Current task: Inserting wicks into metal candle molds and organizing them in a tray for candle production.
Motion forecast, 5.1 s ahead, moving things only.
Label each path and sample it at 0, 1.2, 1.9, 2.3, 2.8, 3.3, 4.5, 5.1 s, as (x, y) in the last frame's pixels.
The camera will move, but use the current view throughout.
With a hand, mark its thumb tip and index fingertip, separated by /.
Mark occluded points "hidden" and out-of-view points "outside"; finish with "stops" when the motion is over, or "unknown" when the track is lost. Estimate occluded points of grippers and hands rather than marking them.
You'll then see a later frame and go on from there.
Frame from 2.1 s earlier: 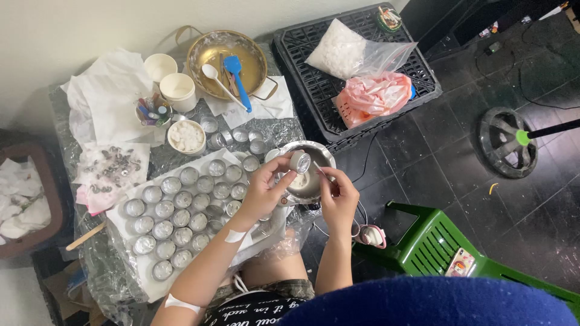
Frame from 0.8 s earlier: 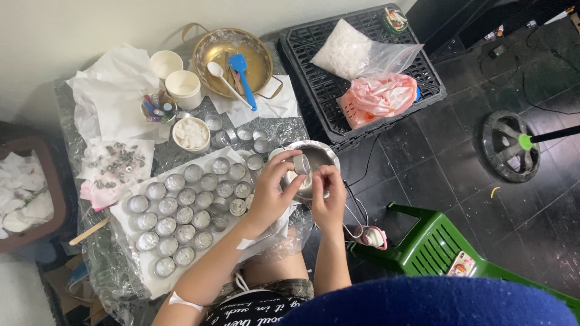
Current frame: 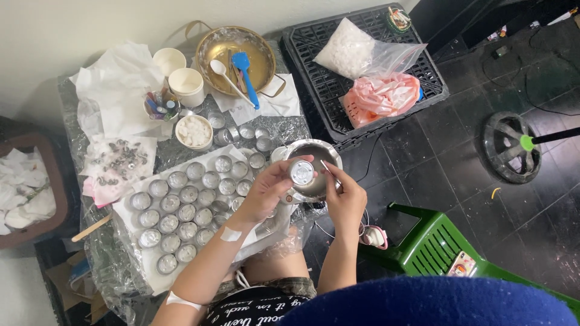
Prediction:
thin metal pin tool: (324, 167) (312, 174) (311, 173) (306, 176) (311, 174) (311, 176) (312, 176) (316, 172)
left hand: (292, 180)/(301, 175) (298, 182)/(299, 173) (301, 183)/(300, 174) (299, 181)/(297, 174) (302, 182)/(302, 177) (301, 188)/(302, 179) (305, 181)/(303, 177) (298, 181)/(299, 170)
right hand: (327, 174)/(329, 164) (317, 180)/(317, 174) (315, 178)/(315, 175) (309, 181)/(308, 176) (314, 180)/(315, 175) (314, 181)/(314, 176) (314, 182)/(313, 177) (321, 177)/(322, 173)

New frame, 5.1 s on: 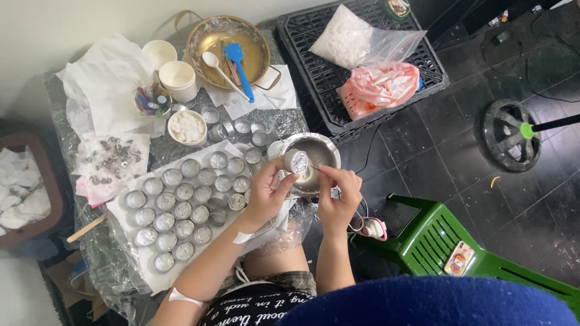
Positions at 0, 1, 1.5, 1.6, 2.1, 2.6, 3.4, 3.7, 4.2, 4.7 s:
small round metal candle mold: (296, 161) (300, 165) (300, 166) (299, 166) (305, 167) (306, 161) (308, 160) (308, 159) (301, 158) (306, 153)
thin metal pin tool: (314, 167) (312, 165) (318, 165) (315, 163) (320, 162) (316, 170) (318, 169) (313, 171) (319, 170) (334, 172)
left hand: (296, 176)/(296, 165) (302, 175)/(299, 172) (297, 181)/(300, 169) (295, 181)/(298, 168) (303, 182)/(301, 175) (303, 176)/(302, 168) (304, 175)/(303, 161) (304, 174)/(304, 162) (299, 173)/(299, 167) (306, 166)/(302, 160)
right hand: (320, 172)/(320, 167) (315, 172)/(316, 167) (323, 172)/(324, 166) (324, 170)/(324, 166) (327, 166)/(326, 163) (324, 173)/(322, 170) (323, 174)/(322, 169) (318, 176)/(317, 171) (324, 177)/(321, 172) (348, 179)/(342, 173)

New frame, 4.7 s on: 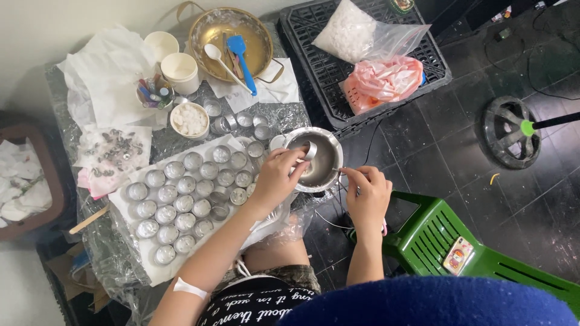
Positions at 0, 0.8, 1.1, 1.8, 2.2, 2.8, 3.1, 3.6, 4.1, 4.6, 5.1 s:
small round metal candle mold: (308, 150) (312, 155) (312, 156) (309, 158) (308, 160) (304, 162) (302, 161) (305, 161) (257, 155) (229, 188) (237, 208)
thin metal pin tool: (336, 169) (352, 172) (342, 163) (320, 173) (320, 174) (339, 169) (336, 180) (325, 169) (327, 165) (331, 168) (328, 173)
left hand: (308, 163)/(304, 156) (312, 169)/(306, 161) (312, 170)/(306, 161) (301, 168)/(307, 168) (302, 172)/(305, 171) (299, 176)/(294, 176) (301, 175)/(296, 174) (303, 176)/(306, 173) (259, 171)/(261, 164) (241, 188)/(238, 178) (245, 205)/(238, 201)
right hand: (350, 176)/(344, 170) (359, 181)/(360, 174) (351, 169)/(351, 164) (328, 180)/(327, 173) (327, 179)/(327, 175) (336, 177)/(340, 168) (338, 186)/(340, 181) (308, 176)/(316, 167) (325, 170)/(331, 170) (325, 177)/(329, 173) (322, 181)/(325, 177)

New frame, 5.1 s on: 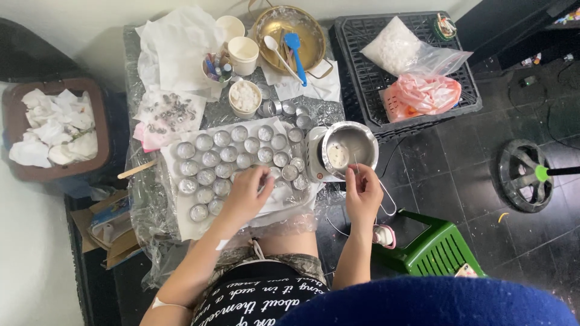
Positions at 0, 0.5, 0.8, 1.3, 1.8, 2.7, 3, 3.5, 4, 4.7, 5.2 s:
small round metal candle mold: (295, 135) (295, 135) (294, 132) (304, 122) (318, 152) (341, 155) stops
thin metal pin tool: (356, 164) (358, 161) (358, 160) (355, 160) (336, 163) (353, 159) (355, 161) (354, 160) (363, 154) hidden hidden
left hand: (273, 179)/(267, 174) (276, 179)/(273, 163) (296, 149)/(295, 136) (307, 138)/(303, 125) (306, 159)/(313, 139) (335, 154)/(325, 151) (340, 157)/(327, 156) (341, 158)/(325, 158) (344, 153)/(340, 145) (340, 151)/(339, 143) (339, 151)/(340, 143)
right hand: (349, 170)/(352, 168) (360, 172)/(356, 166) (359, 171)/(356, 166) (357, 170)/(353, 164) (341, 173)/(343, 165) (356, 169)/(360, 161) (358, 169)/(363, 163) (355, 166)/(359, 162) (365, 166)/(369, 159) (364, 165)/(359, 144) (369, 166)/(370, 143)

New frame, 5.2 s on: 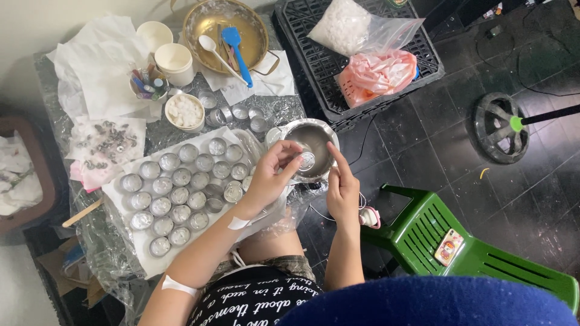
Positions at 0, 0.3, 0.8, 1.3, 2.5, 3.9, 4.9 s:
right hand: (334, 170)/(332, 146) (327, 173)/(325, 159) (321, 170)/(319, 166) (319, 169)/(317, 168) (324, 161)/(322, 151) (321, 167)/(327, 167) (326, 165)/(330, 166)

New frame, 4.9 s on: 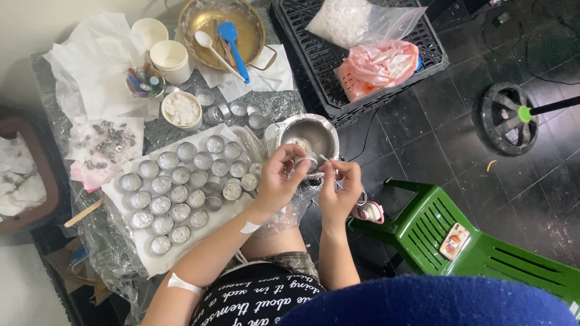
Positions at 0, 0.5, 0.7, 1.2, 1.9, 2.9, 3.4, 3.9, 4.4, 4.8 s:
thin metal pin tool: (324, 158) (317, 162) (318, 163) (316, 158) (328, 148) (329, 156) (330, 159) (318, 164) (306, 170) (310, 168)
left hand: (307, 164)/(304, 154) (302, 162)/(304, 152) (310, 165)/(305, 153) (311, 166)/(304, 158) (295, 156)/(299, 146) (300, 164)/(300, 135) (299, 170)/(305, 151) (303, 173)/(301, 144) (301, 170)/(298, 143) (305, 173)/(303, 145)
right hand: (326, 163)/(330, 164) (319, 167)/(325, 166) (320, 167)/(324, 167) (322, 162)/(326, 163) (331, 150)/(331, 144) (324, 160)/(321, 145) (322, 167)/(319, 169) (329, 162)/(321, 154) (308, 172)/(311, 169) (313, 171)/(315, 168)

